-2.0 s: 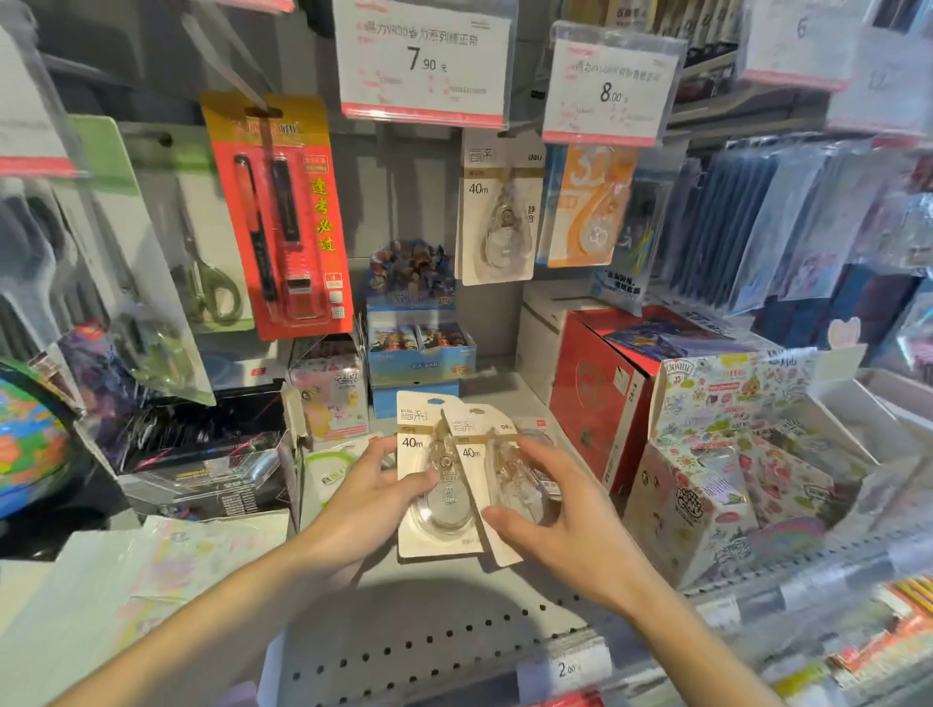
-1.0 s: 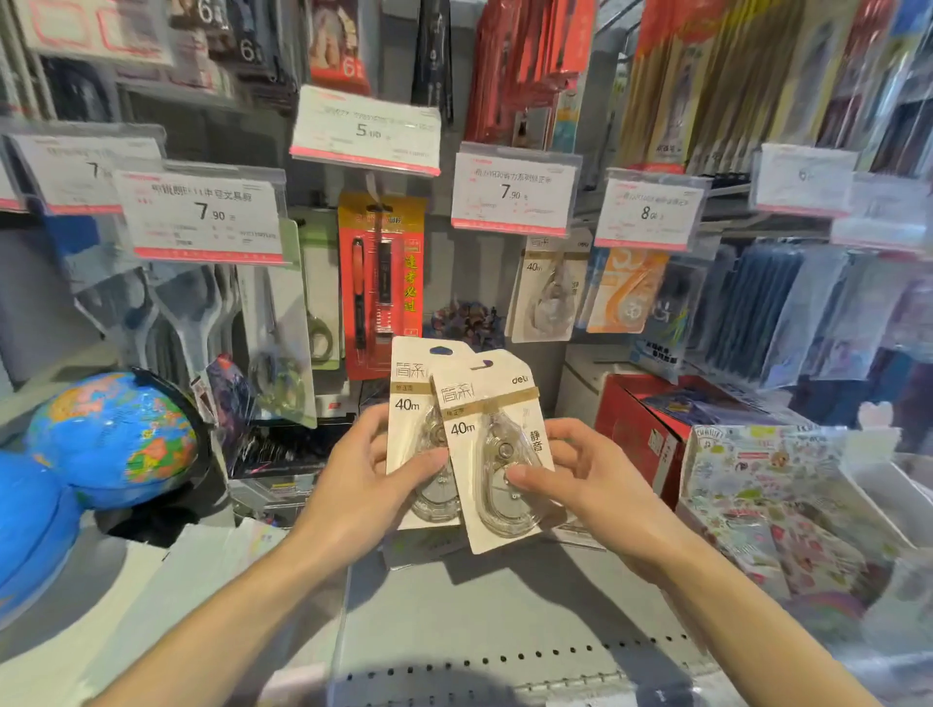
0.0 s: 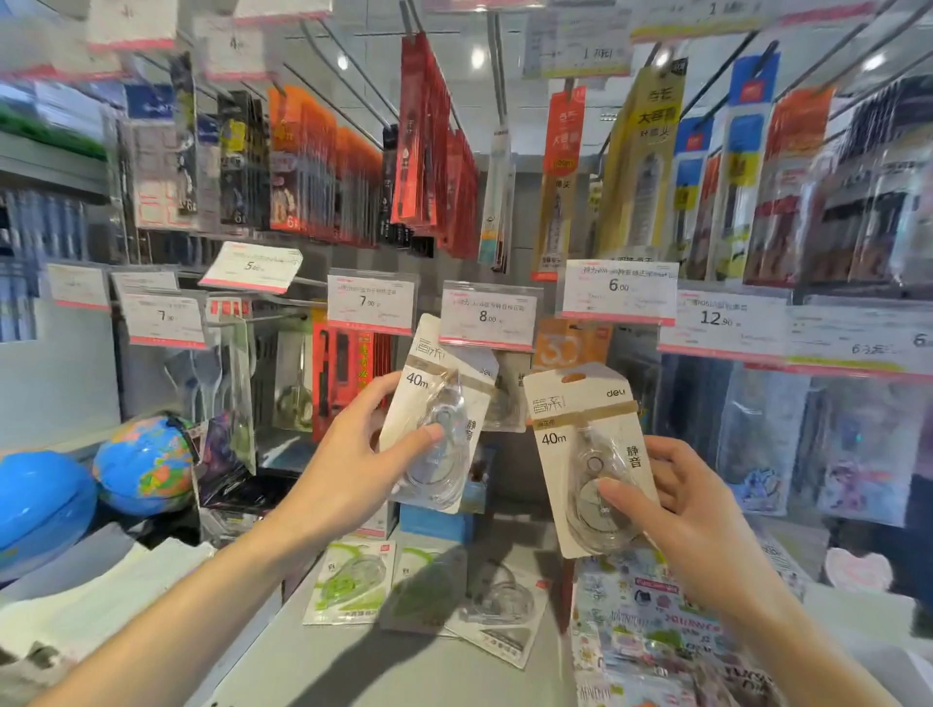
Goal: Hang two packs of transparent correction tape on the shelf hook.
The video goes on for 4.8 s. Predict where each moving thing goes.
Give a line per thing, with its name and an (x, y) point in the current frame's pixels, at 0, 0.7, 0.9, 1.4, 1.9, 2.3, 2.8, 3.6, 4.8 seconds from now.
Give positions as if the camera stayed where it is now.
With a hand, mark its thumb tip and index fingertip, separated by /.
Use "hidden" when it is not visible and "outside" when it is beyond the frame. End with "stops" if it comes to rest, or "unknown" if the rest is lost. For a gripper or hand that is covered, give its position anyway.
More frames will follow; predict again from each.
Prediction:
transparent correction tape pack: (590, 459) (516, 396) (508, 390) (500, 402) (497, 398) (487, 394) (471, 389) hidden hidden
transparent correction tape pack: (437, 414) (407, 368) (403, 369) (406, 383) (410, 391) (462, 439) (533, 442) (499, 394) (491, 387)
8.00 price tag: (490, 316) (495, 282) (498, 288) (493, 317) (493, 317) (493, 317) (493, 317) (498, 290) (492, 310)
left hand: (440, 427)/(430, 375) (404, 387)/(396, 327) (402, 390)/(392, 331) (403, 404)/(394, 349) (405, 408)/(396, 361) (450, 445)/(452, 410) (453, 372)/(450, 356) (450, 284)/(450, 296) (480, 385)/(459, 335)
right hand: (604, 485)/(620, 446) (522, 409)/(544, 393) (513, 401)/(536, 387) (506, 401)/(542, 352) (508, 402)/(530, 357) (511, 447)/(512, 427) (544, 457)/(558, 415) (508, 408)/(530, 370) (499, 387)/(524, 336)

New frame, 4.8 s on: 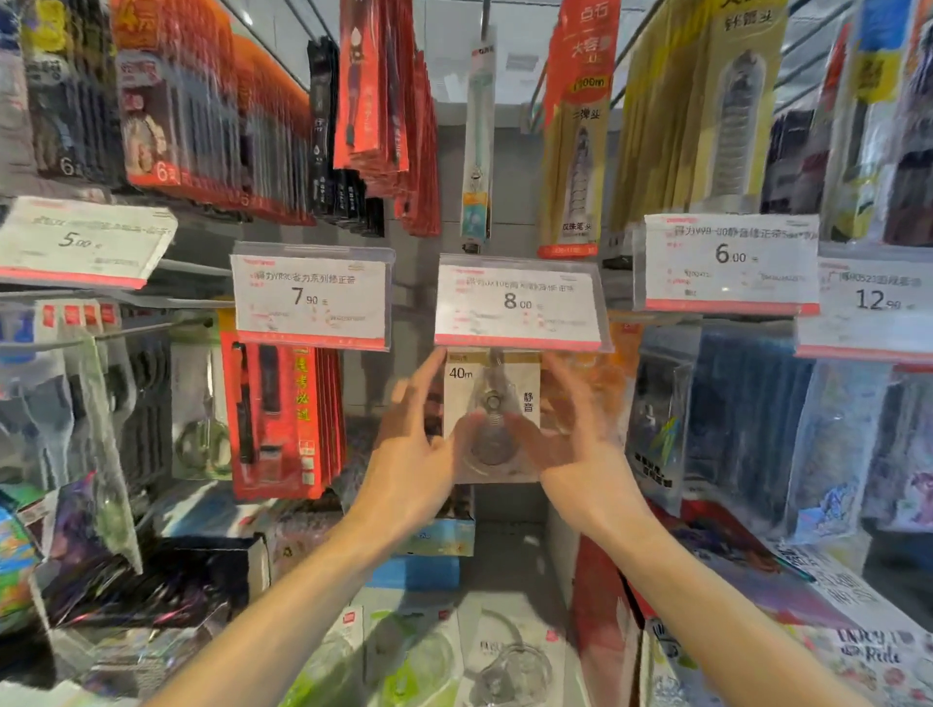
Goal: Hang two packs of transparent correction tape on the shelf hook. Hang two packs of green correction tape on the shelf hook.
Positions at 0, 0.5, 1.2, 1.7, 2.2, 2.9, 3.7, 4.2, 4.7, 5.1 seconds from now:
transparent correction tape pack: (493, 408) (486, 400) (482, 381) stops
green correction tape pack: (328, 663) (328, 663) (328, 663) (328, 663) (328, 663) (328, 680) outside outside (320, 695) (327, 672)
green correction tape pack: (411, 659) (411, 659) (411, 659) (411, 659) (411, 659) (411, 659) (421, 692) (424, 692) (426, 685) (454, 656)
left hand: (476, 405)/(440, 338) (472, 398)/(442, 339) (441, 543)/(438, 521) outside/(292, 683) (214, 673)/(221, 644) (332, 688)/(335, 621) outside/(352, 628) outside/(340, 652) outside/(333, 596) (335, 679)/(329, 599)
right hand: (505, 408)/(544, 337) (510, 402)/(524, 347) (672, 540)/(657, 521) outside/(594, 703) (435, 701)/(428, 688) outside/(465, 679) (400, 690)/(424, 645) (389, 689)/(451, 661) (393, 689)/(449, 624) (439, 654)/(484, 608)

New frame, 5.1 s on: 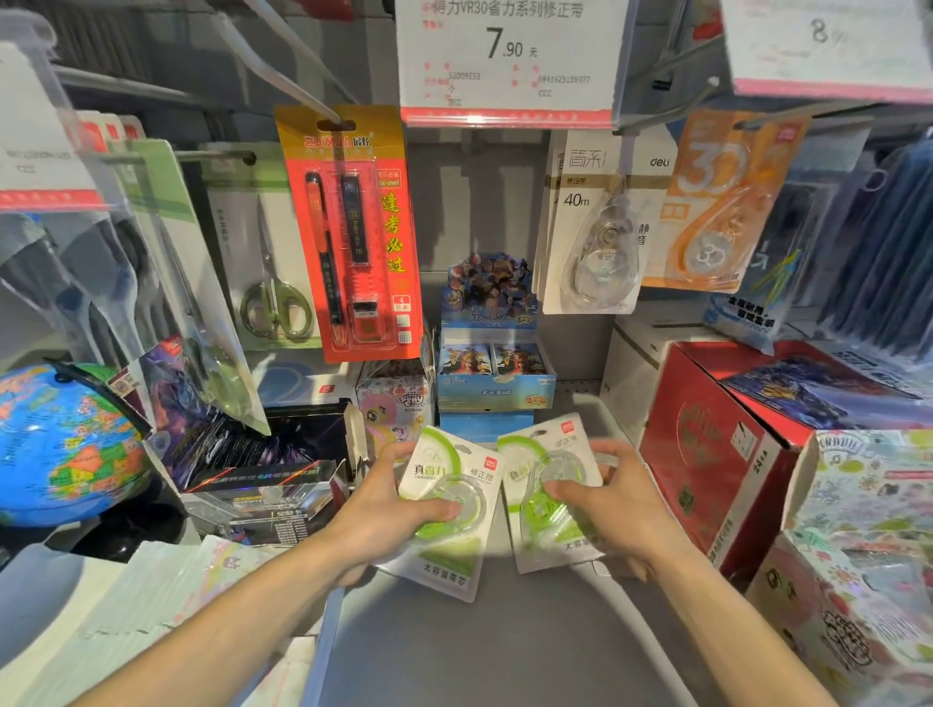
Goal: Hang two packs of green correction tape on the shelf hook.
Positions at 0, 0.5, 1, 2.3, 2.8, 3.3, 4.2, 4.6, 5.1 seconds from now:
green correction tape pack: (443, 512) (431, 479) (430, 445) (521, 383) (455, 305) (406, 221) (387, 223) (403, 276) (375, 329)
green correction tape pack: (553, 491) (509, 481) (497, 469) outside (891, 327) (758, 275) (692, 186) (557, 218) (521, 224)
7.90 price tag: (512, 52) (512, 52) (512, 52) (512, 52) (498, 38) outside outside (510, 47) (510, 47)
left hand: (455, 516)/(429, 453) (458, 477)/(437, 442) (460, 461)/(434, 408) (606, 391)/(535, 287) (479, 310)/(421, 193) (458, 240)/(354, 61) (423, 237)/(344, 33) (423, 303)/(376, 193) (385, 325)/(329, 252)
right hand: (544, 490)/(577, 451) (510, 482)/(529, 440) (524, 480)/(534, 432) (780, 373)/(745, 296) (755, 341)/(730, 269) (634, 291)/(652, 248) (534, 240)/(573, 187) (500, 214)/(565, 149) (496, 215)/(523, 194)

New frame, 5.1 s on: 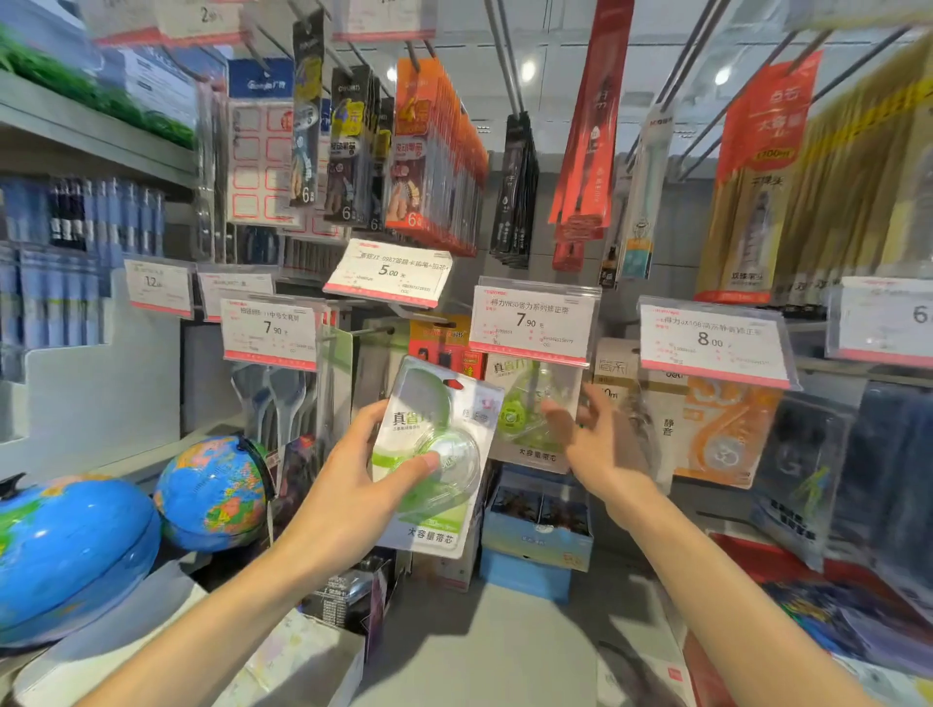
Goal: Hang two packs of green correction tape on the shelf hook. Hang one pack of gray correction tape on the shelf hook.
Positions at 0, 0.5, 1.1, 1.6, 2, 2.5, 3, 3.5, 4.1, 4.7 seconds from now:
green correction tape pack: (434, 458) (534, 509) (605, 498) (579, 481) (544, 413) (534, 412) (530, 415) (521, 398) (529, 393) (529, 393)
green correction tape pack: (536, 408) (576, 382) (576, 382) (576, 382) hidden hidden hidden hidden hidden hidden
gray correction tape pack: (641, 675) (641, 675) (641, 675) (641, 675) (641, 675) (641, 675) (641, 675) (641, 675) (641, 675) outside
7.90 price tag: (532, 322) (532, 322) (532, 322) (536, 293) (533, 292) (528, 300) (531, 323) stops
left hand: (437, 456)/(417, 404) (501, 479)/(495, 436) (493, 361)/(489, 349) (487, 291)/(487, 309) (478, 296)/(483, 308) (480, 331)/(486, 334) (499, 400)/(484, 346) (516, 399)/(494, 349) (462, 468)/(460, 451) (575, 660)/(578, 638)
right hand: (536, 394)/(569, 378) (554, 507)/(553, 494) (626, 510)/(631, 471) (597, 483)/(607, 452) (561, 408)/(579, 375) (553, 404)/(578, 375) (559, 397)/(595, 356) (549, 392)/(561, 356) (630, 488)/(625, 476) outside/(641, 688)

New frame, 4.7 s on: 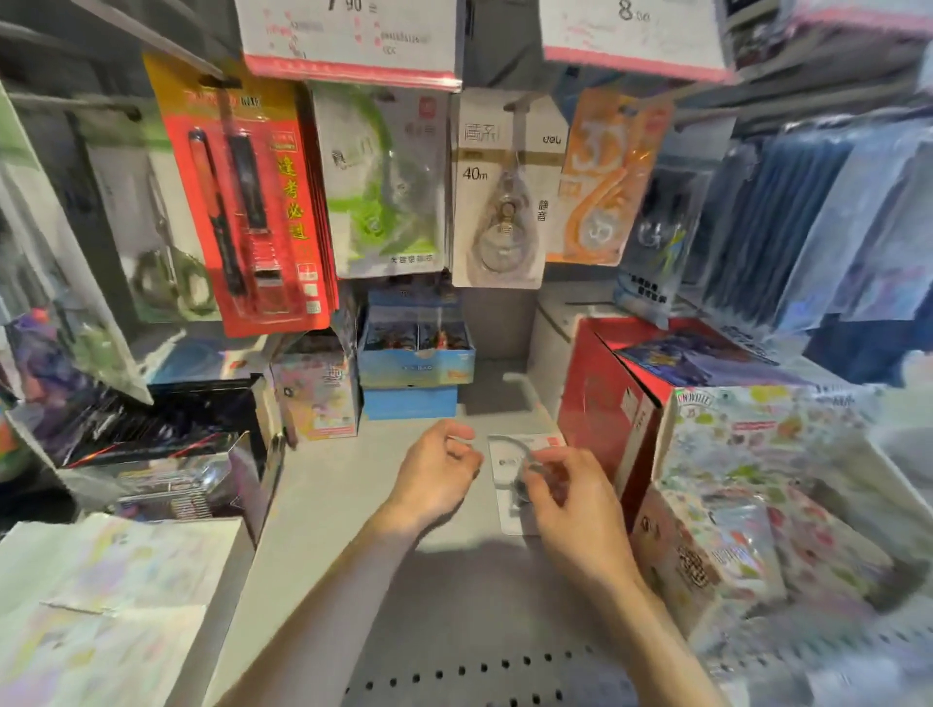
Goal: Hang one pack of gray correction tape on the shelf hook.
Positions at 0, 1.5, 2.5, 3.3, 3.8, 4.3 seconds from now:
gray correction tape pack: (528, 481) (509, 461) (512, 290) (439, 223) (396, 183) (393, 213)
7.90 price tag: (350, 29) (350, 29) (350, 29) outside outside (354, 16)
left hand: (472, 460)/(473, 441) (489, 423)/(492, 398) (447, 275)/(442, 229) (295, 46)/outside (272, 38)/outside (286, 167)/(267, 123)
right hand: (533, 477)/(532, 462) (490, 487)/(541, 409) (545, 310)/(553, 269) (464, 237)/(489, 209) (410, 190)/(442, 154) (406, 204)/(452, 143)

